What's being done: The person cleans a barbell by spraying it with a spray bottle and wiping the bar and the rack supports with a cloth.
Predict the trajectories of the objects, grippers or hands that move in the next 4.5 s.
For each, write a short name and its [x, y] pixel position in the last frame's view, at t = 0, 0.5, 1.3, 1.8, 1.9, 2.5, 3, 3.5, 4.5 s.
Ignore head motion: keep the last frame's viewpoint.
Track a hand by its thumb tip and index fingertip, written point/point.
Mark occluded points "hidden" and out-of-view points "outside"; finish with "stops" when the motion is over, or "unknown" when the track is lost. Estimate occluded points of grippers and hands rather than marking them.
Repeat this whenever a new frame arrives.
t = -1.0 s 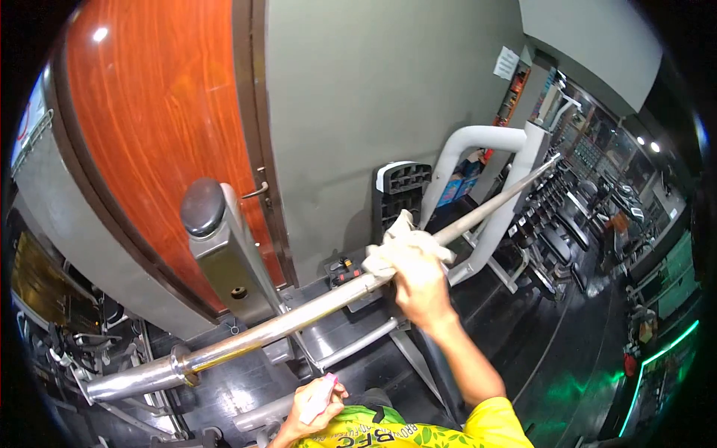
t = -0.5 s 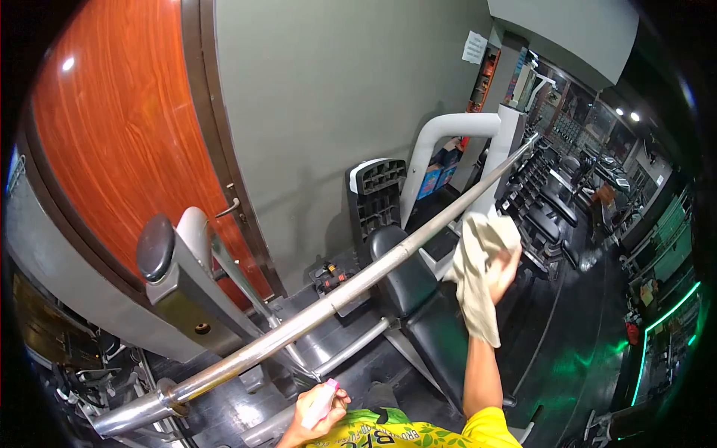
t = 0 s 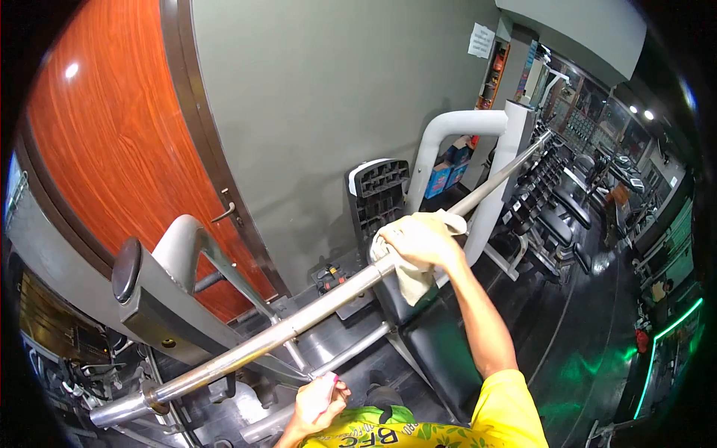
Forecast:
beige cleaning cloth: [414, 260] [404, 292] [458, 272] [410, 264] [397, 260] [400, 289] [394, 263] [408, 226] [413, 275]
small spray bottle with pink top: [322, 395] [343, 378] [379, 365] [375, 369] [375, 370] [368, 374] [375, 382] [364, 374] [339, 394]
left hand: [345, 401]/[339, 374] [369, 376]/[362, 369] [402, 361]/[393, 351] [399, 365]/[389, 355] [400, 365]/[389, 356] [389, 367]/[380, 358] [398, 374]/[388, 366] [385, 368]/[376, 358] [364, 390]/[352, 378]
right hand: [391, 245]/[391, 242] [423, 271]/[411, 270] [464, 279]/[454, 278] [384, 244]/[392, 249] [384, 243]/[391, 244] [406, 281]/[401, 275] [416, 263]/[394, 256] [404, 249]/[405, 232] [432, 264]/[433, 250]

